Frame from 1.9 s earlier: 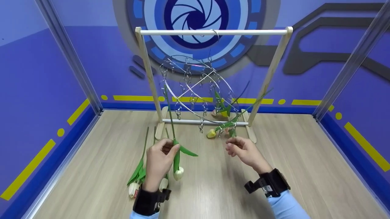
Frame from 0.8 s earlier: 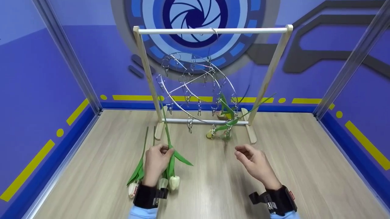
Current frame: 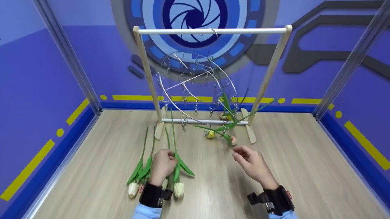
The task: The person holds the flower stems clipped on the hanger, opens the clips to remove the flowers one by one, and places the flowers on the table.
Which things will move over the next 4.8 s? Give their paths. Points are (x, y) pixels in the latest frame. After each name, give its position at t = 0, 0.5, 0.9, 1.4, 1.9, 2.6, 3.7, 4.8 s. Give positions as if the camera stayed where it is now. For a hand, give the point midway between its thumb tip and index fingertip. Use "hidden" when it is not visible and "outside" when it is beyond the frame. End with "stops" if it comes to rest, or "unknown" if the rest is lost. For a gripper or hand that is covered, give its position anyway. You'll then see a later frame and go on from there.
white tulip: (177, 159) (181, 164) (182, 165) (183, 165) (184, 166) (184, 160) stops
left hand: (178, 159) (180, 162) (180, 164) (178, 168) (178, 169) (180, 163) (207, 153) (216, 145)
right hand: (235, 154) (234, 155) (232, 156) (231, 156) (231, 156) (235, 154) (243, 142) (237, 126)

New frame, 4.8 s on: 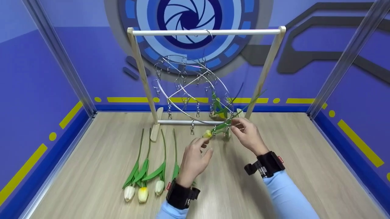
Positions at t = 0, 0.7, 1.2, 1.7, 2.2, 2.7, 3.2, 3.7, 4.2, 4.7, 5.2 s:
pale pink tulip: (226, 131) (226, 131) (220, 135) (217, 138) (216, 140) (213, 142) (209, 143) stops
left hand: (213, 146) (212, 147) (212, 146) (211, 146) (211, 146) (211, 146) (215, 149) (212, 151) (211, 152) (213, 153) (212, 156)
right hand: (233, 126) (229, 128) (227, 132) (225, 134) (224, 137) (220, 140) (217, 141) stops

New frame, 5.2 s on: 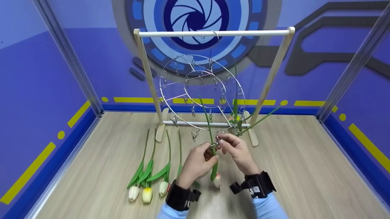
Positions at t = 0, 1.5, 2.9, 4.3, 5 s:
right hand: (221, 141) (224, 141) (225, 142) (227, 142) (229, 140)

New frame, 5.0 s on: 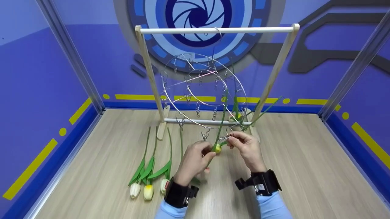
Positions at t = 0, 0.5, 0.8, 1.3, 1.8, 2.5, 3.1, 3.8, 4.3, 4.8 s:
pale pink tulip: (214, 145) (215, 146) (214, 146) (211, 147) (206, 148) (190, 142) (181, 140) (182, 146) (189, 151) (198, 159)
left hand: (217, 155) (217, 155) (216, 156) (214, 155) (209, 155) (196, 148) (187, 145) (186, 148) (193, 154) (200, 162)
right hand: (230, 139) (232, 137) (233, 135) (234, 137) (241, 142) (250, 148) (252, 148) (249, 149) (245, 151) (243, 152)

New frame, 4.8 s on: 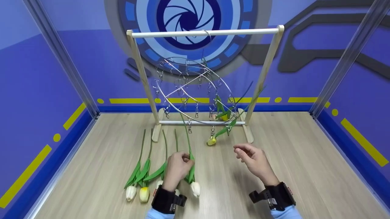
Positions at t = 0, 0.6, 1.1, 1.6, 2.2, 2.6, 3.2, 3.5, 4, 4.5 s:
pale pink tulip: (191, 158) (196, 165) (197, 168) (193, 168) (194, 168) (203, 177) stops
left hand: (194, 162) (199, 168) (196, 173) (192, 172) (191, 174) (194, 168) (203, 163) (209, 161) (218, 151) (224, 150)
right hand: (237, 151) (234, 152) (234, 153) (234, 153) (234, 153) (235, 152) (236, 152) (237, 150) (241, 140) (242, 128)

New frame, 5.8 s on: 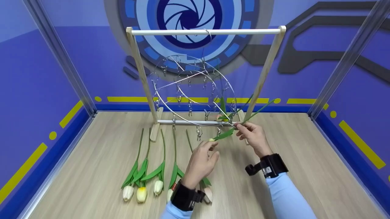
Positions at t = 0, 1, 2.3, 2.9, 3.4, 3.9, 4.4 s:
yellow tulip: (235, 128) (227, 140) (219, 143) (214, 142) stops
right hand: (238, 127) (230, 135) (226, 138) (228, 137) (224, 134) stops

